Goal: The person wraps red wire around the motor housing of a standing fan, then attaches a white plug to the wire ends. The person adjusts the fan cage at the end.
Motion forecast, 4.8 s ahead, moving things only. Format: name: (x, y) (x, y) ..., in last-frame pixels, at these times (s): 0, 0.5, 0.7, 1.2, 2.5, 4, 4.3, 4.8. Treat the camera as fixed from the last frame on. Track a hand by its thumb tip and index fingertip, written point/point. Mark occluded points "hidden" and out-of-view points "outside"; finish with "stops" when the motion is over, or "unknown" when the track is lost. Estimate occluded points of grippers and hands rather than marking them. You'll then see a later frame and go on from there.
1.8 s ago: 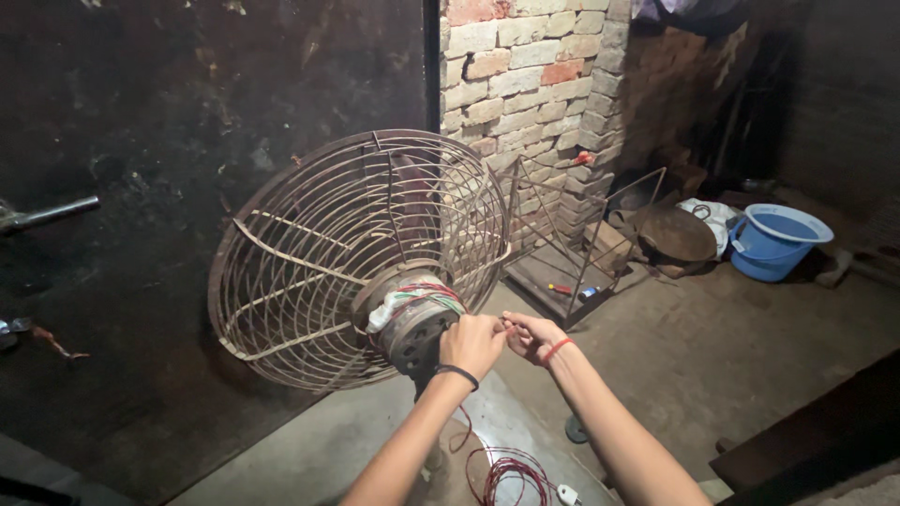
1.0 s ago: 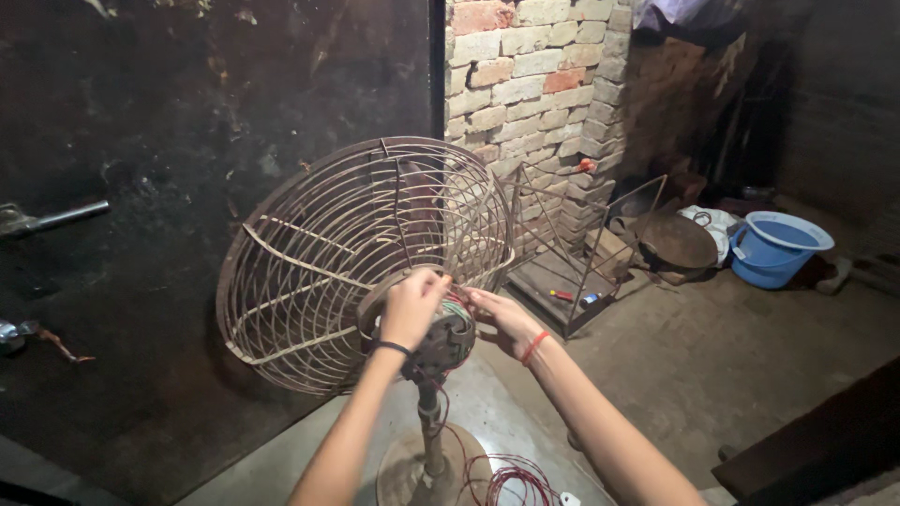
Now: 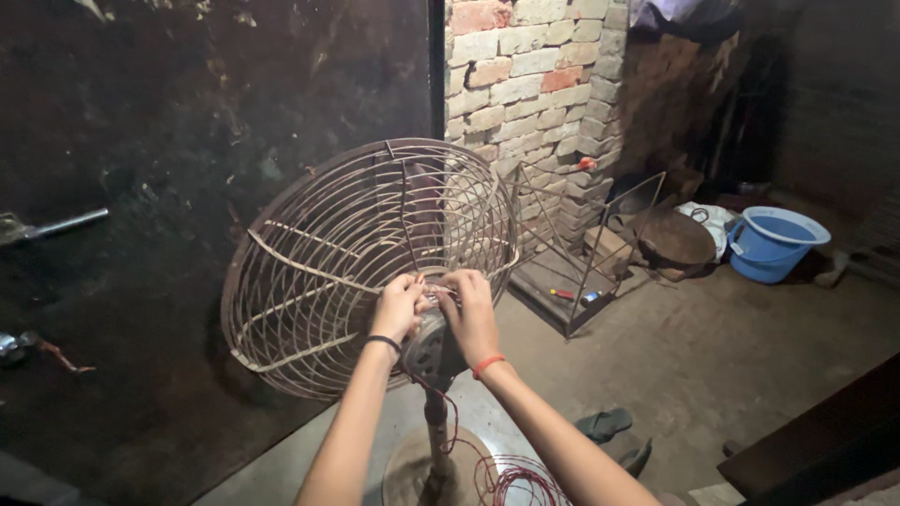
red twisted wire: (433, 288) (418, 294) (417, 295) (412, 296) (416, 295) (447, 301) stops
left hand: (419, 284)/(423, 293) (402, 295)/(403, 299) (400, 293)/(399, 297) (386, 301)/(383, 309) (374, 357)/(375, 350) (436, 397)/(444, 406) (451, 406)/(447, 411) (469, 417)/(480, 412)
right hand: (439, 296)/(445, 284) (439, 297)/(440, 292) (438, 296)/(438, 291) (440, 296)/(437, 291) (442, 297)/(436, 291) (473, 386)/(464, 384) (449, 403)/(443, 400) (451, 397)/(447, 402)

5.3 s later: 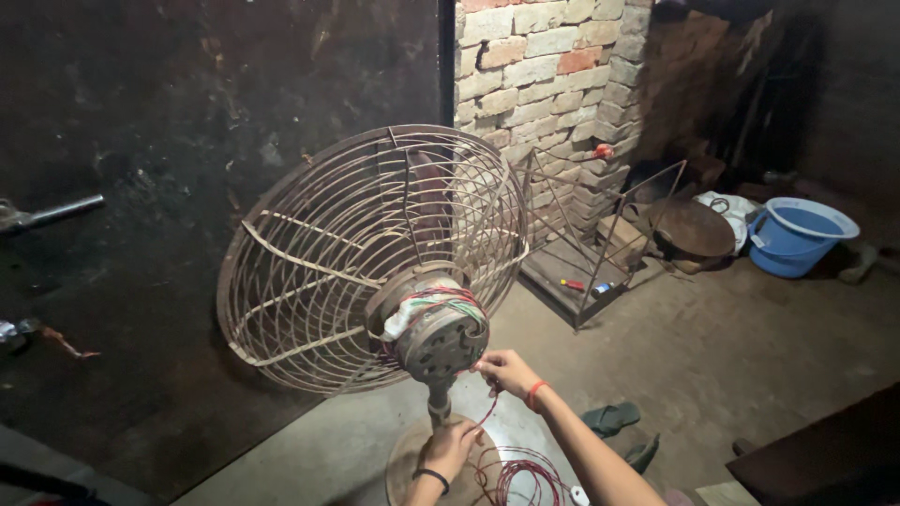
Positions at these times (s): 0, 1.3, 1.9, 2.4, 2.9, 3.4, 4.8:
red twisted wire: (485, 368) (463, 356) (468, 327) (472, 297) (454, 287) (447, 289) (462, 294)
left hand: (479, 429)/(478, 433) (446, 359)/(435, 355) (455, 337)/(447, 331) (463, 295)/(460, 291) (429, 279)/(422, 279) (419, 284)/(406, 287) (375, 361)/(373, 352)
right hand: (476, 363)/(472, 372) (501, 358)/(493, 352) (490, 328)/(479, 308) (491, 311)/(483, 311) (481, 298)/(482, 312) (481, 295)/(476, 289) (395, 343)/(380, 314)

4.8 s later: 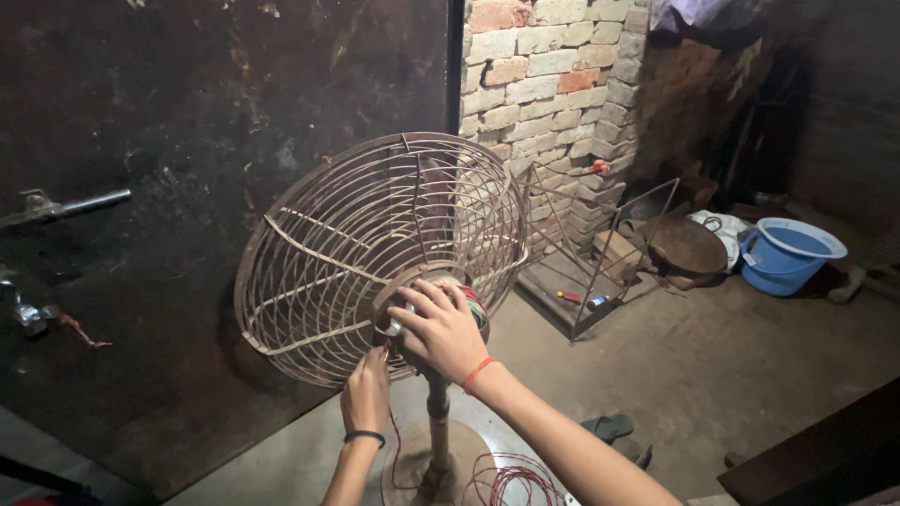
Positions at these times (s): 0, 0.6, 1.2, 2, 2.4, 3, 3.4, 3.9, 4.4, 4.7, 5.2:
red twisted wire: (468, 294) (450, 293) (451, 292) (449, 296) (449, 298) (488, 365) (510, 367) (471, 298) (460, 295) (453, 293) (425, 294)
left hand: (384, 357)/(382, 349) (383, 380)/(387, 374) (397, 415)/(396, 415) (457, 396)/(457, 400) (466, 378)/(477, 382) (508, 381)/(518, 383) (514, 407)/(509, 398) (466, 309)/(451, 306) (438, 283)/(425, 284) (415, 290)/(396, 293) (385, 323)/(378, 324)
right hand: (405, 337)/(392, 309) (401, 376)/(389, 355) (413, 414)/(398, 392) (473, 425)/(465, 398) (474, 416)/(480, 386) (515, 360)/(514, 376) (529, 332)/(500, 331) (494, 315)/(485, 316) (492, 313)/(480, 327) (492, 311)/(491, 316) (452, 313)/(446, 289)

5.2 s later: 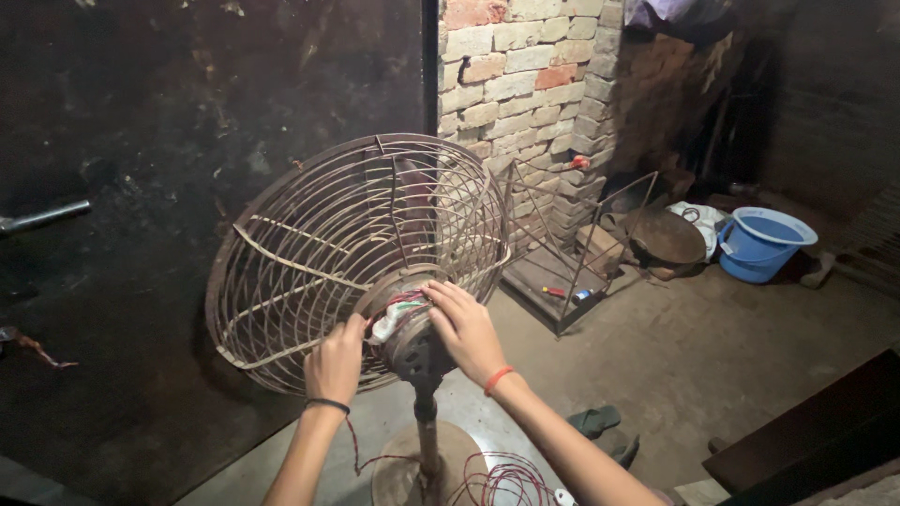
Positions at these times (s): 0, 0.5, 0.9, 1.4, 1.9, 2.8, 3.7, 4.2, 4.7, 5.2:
red twisted wire: (405, 295) (405, 295) (420, 294) (433, 298) (433, 298) (442, 307) (440, 301) (443, 298) (426, 296) (426, 297)
left hand: (364, 327)/(358, 328) (361, 353)/(359, 344) (367, 378)/(369, 381) (393, 402)/(399, 409) (428, 393)/(439, 397) (486, 422)/(482, 412) (465, 350)/(450, 349) (431, 271)/(421, 273) (389, 293)/(380, 298) (365, 320)/(361, 320)
right hand: (432, 314)/(426, 290) (425, 317)/(426, 286) (441, 323)/(452, 287) (458, 371)/(476, 329) (461, 413)/(460, 387) (465, 379)/(461, 382) (501, 340)/(489, 336) (482, 324)/(468, 307) stops

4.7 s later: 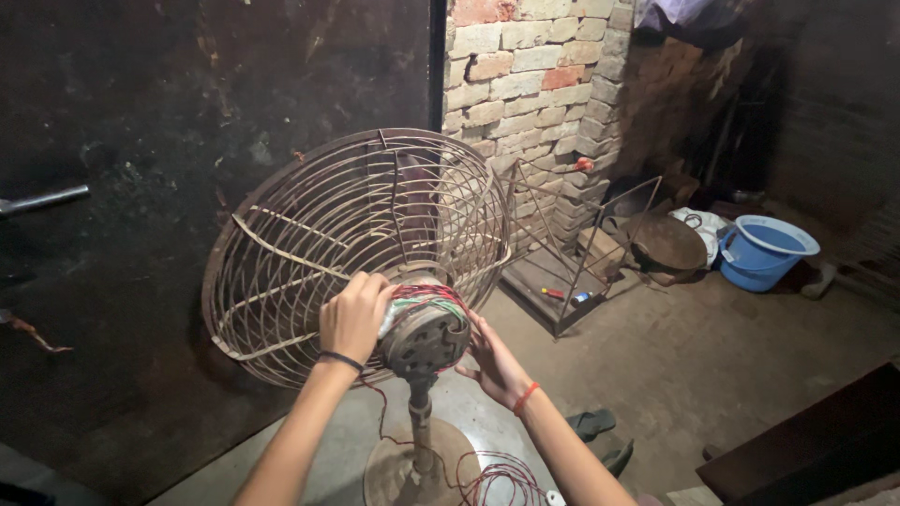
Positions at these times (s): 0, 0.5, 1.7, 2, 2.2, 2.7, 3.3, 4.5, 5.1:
red twisted wire: (430, 291) (430, 291) (433, 294) (433, 295) (436, 296) (435, 297) (461, 387) (460, 310) (447, 293)
left hand: (393, 287)/(384, 291) (369, 312)/(365, 312) (360, 359)/(360, 341) (371, 388)/(367, 376) (371, 390)/(386, 407) (427, 412)/(432, 423) (471, 457)/(474, 455) (451, 317)/(442, 312) (433, 260)/(427, 260)
right hand: (483, 321)/(461, 309) (481, 323)/(468, 308) (467, 349)/(470, 324) (456, 380)/(458, 354) (448, 395)/(445, 372) (437, 398)/(428, 384) (468, 395)/(466, 408) (487, 337)/(487, 331) (479, 318)/(470, 315)

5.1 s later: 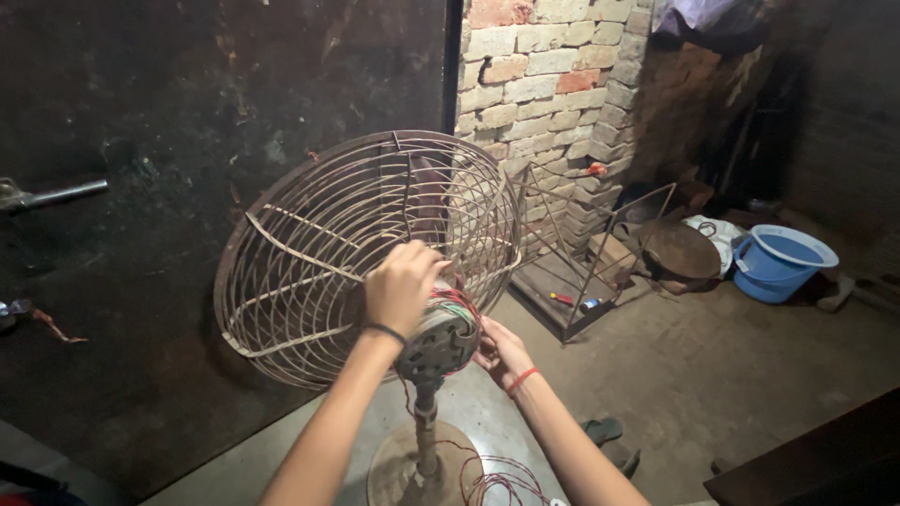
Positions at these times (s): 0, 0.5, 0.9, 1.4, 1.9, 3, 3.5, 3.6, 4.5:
red twisted wire: (457, 295) (443, 293) (435, 296) (426, 295) (431, 296) (440, 301) (460, 381) (463, 377) (459, 301)
left hand: (445, 263)/(439, 262) (406, 261)/(399, 264) (372, 295)/(369, 297) (366, 331)/(363, 328) (366, 360)/(364, 354) (436, 419)/(437, 434) (482, 444)/(478, 438) (484, 439)/(480, 433) (463, 323)/(453, 323)
right hand: (488, 321)/(478, 318) (484, 315)/(475, 323) (486, 322)/(479, 324) (468, 313)/(462, 292) (463, 332)/(472, 300) (428, 405)/(431, 396) (472, 389)/(476, 397) (474, 378)/(475, 386) (492, 334)/(484, 341)

